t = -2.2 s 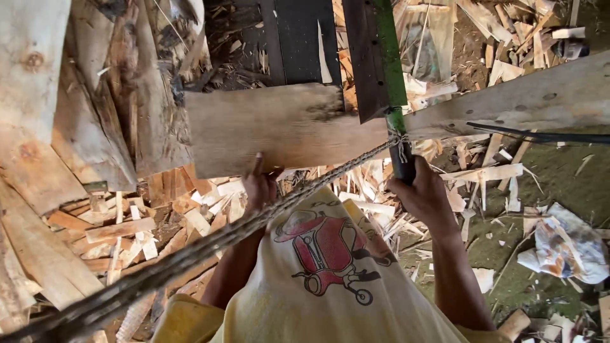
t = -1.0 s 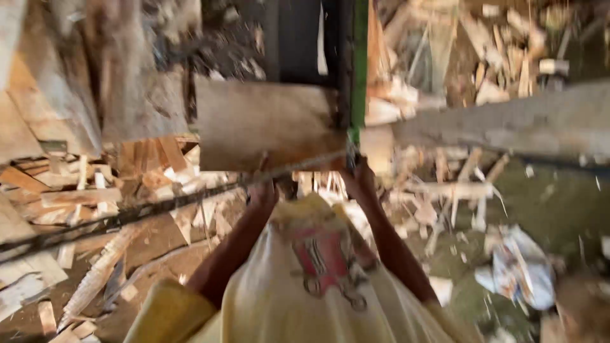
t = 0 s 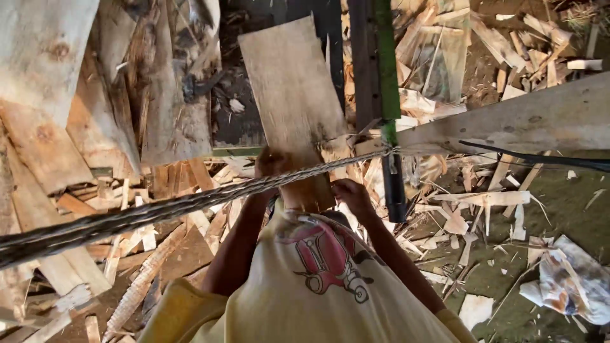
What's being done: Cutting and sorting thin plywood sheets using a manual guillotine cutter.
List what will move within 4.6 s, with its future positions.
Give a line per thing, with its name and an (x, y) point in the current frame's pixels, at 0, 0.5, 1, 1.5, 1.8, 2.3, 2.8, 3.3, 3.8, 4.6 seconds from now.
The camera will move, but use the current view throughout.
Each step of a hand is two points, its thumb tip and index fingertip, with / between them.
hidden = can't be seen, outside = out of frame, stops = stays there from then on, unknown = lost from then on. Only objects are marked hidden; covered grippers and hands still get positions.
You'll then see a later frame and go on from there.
green guillotine blade lever with black handle: (379, 86) (372, 92) (381, 89) (369, 86) outside stops
long veneer sheet with dark notch: (294, 105) (307, 81) (312, 75) (285, 80) (278, 92) (265, 97) (244, 120) (180, 118) hidden hidden
left hand: (280, 145)/(277, 139) (279, 108)/(280, 93) (287, 104)/(278, 85) (260, 117)/(260, 107) (261, 129)/(257, 122) (233, 158)/(240, 155) (235, 171)/(240, 168) (202, 166)/(200, 159) (43, 151)/(4, 159) (97, 122)/(103, 121)
right hand: (342, 189)/(338, 185) (367, 188)/(382, 166) (373, 183)/(386, 164) (360, 184)/(373, 177) (386, 177)/(363, 168) (298, 165)/(299, 160) (290, 159)/(295, 153) (290, 190)/(287, 178) (272, 194)/(269, 186) (293, 198)/(294, 191)

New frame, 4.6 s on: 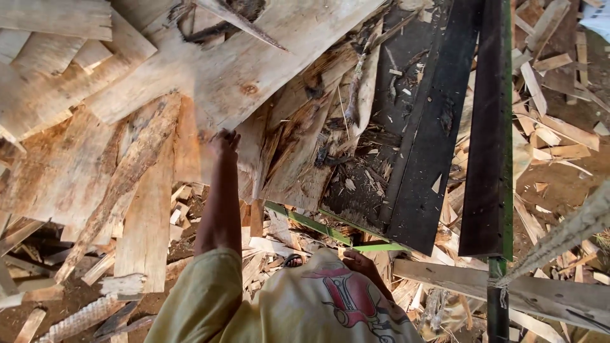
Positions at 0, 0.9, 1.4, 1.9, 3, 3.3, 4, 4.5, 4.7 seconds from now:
short pale veneer piece: (238, 21) (238, 21) (238, 21) (238, 21) outside outside outside (280, 73) (280, 70)
large veneer sheet with hole: (253, 52) (253, 52) (253, 52) (237, 56) (263, 90) stops
left hand: (223, 127)/(227, 127) (295, 188)/(291, 185) (220, 182)/(211, 178) (237, 127)/(217, 111) (238, 119)/(218, 104) (237, 114)/(219, 97) (243, 120)/(223, 102) (239, 118)/(223, 108) (251, 124)/(236, 116)
right hand: (345, 259)/(344, 252) (367, 251)/(362, 248) (333, 232)/(330, 228) (270, 100)/(277, 90) (250, 32)/(250, 29) (242, 64)/(245, 55) outside (319, 174)/(316, 179) (321, 196)/(316, 202)

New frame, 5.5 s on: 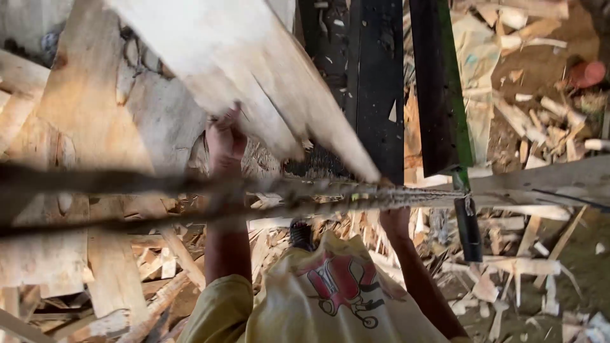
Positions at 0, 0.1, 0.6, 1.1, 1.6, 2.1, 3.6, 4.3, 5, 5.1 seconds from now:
green guillotine blade lever with black handle: (442, 100) (442, 100) (442, 100) (439, 104) (428, 115) (423, 114) (431, 104) (433, 108) (428, 102) (427, 98)
short pale veneer piece: (234, 62) (230, 59) (288, 118) (317, 100) (346, 92) (345, 94) (365, 86) (364, 89) (344, 89) (344, 88)
left hand: (240, 110)/(235, 105) (241, 105)/(235, 92) (283, 149)/(286, 146) (297, 127)/(298, 129) (325, 116)/(319, 115) (323, 119)/(309, 115) (334, 118)/(331, 94) (330, 115)/(327, 92) (377, 125)/(346, 102) (376, 127)/(348, 105)
right hand: (378, 198)/(380, 197) (390, 185)/(398, 176) (442, 197)/(434, 191) (435, 199)/(444, 193) (425, 200)/(435, 193) (420, 208)/(432, 196) (429, 197)/(437, 186) (436, 199)/(443, 189) (425, 201)/(433, 200) (422, 201)/(430, 202)

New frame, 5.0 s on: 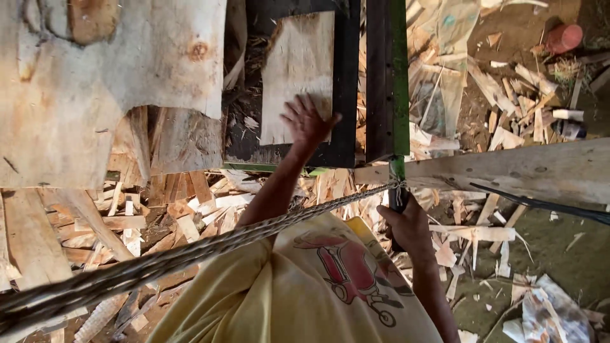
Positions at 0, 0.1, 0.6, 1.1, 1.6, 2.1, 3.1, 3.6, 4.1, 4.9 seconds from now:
green guillotine blade lever with black handle: (388, 95) (387, 90) (387, 85) (390, 79) (395, 86) (381, 93) (394, 96) (375, 100) (385, 97) (386, 93)
short pale veneer piece: (298, 78) (300, 75) (288, 43) (317, 30) (324, 58) (328, 63) (335, 66) (327, 65) (308, 74) (295, 93)
left hand: (339, 117)/(305, 91) (339, 118)/(308, 93) (265, 65)/(270, 72) (285, 55)/(290, 59) (293, 91)/(299, 87) (305, 97)/(301, 76) (308, 93)/(305, 73) (303, 94)/(301, 83) (269, 111)/(275, 86) (275, 149)/(280, 164)
right hand: (381, 206)/(390, 205) (378, 206)/(388, 205) (380, 205)/(391, 205) (382, 203)/(392, 197) (385, 202)/(395, 203) (376, 204)/(385, 197) (388, 205)/(401, 200) (364, 204)/(375, 201) (377, 205)/(387, 204) (379, 205)/(388, 208)

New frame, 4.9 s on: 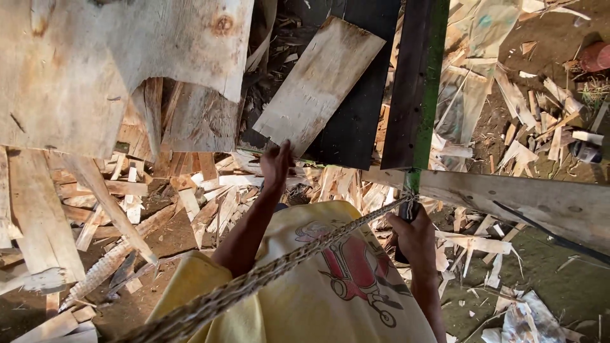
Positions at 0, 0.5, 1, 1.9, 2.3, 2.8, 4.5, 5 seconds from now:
green guillotine blade lever with black handle: (416, 100) (414, 103) (427, 113) (436, 117) (438, 118) (433, 116) hidden hidden
short pale veneer piece: (319, 86) (319, 85) (301, 72) (324, 75) (327, 77) (326, 78) (205, 118) hidden
left hand: (290, 140)/(292, 156) (291, 144)/(294, 155) (270, 129)/(258, 114) (267, 70)/(264, 74) (266, 76)/(270, 75) (270, 78)/(271, 75) (211, 188)/(210, 185) outside
right hand: (389, 214)/(398, 218) (389, 213)/(399, 216) (393, 214)/(403, 211) (396, 207)/(408, 204) (403, 209)/(417, 200) (399, 208)/(412, 203) unknown

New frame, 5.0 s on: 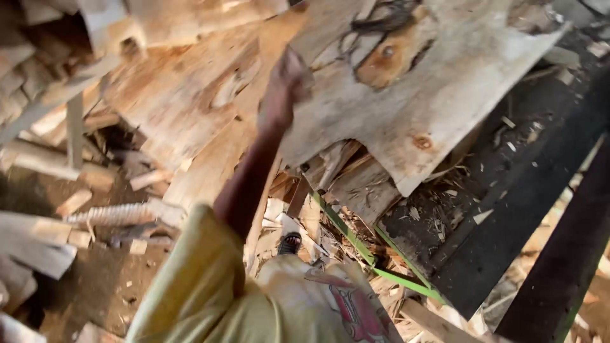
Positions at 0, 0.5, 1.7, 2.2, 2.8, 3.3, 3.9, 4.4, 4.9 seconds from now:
green guillotine blade lever with black handle: hidden (580, 223) (586, 222) (588, 233) (591, 247) (578, 292) stops
large veneer sheet with hole: (400, 76) (400, 76) (384, 56) (378, 30) outside (401, 136) (387, 141) (383, 149) (404, 179)
left hand: (286, 71)/(285, 62) (280, 150)/(277, 153) (281, 102)/(280, 101) (270, 32)/(271, 26) outside (320, 260)/(327, 257) (267, 239)/(274, 238) (280, 208)/(283, 207) (291, 211)/(291, 207)

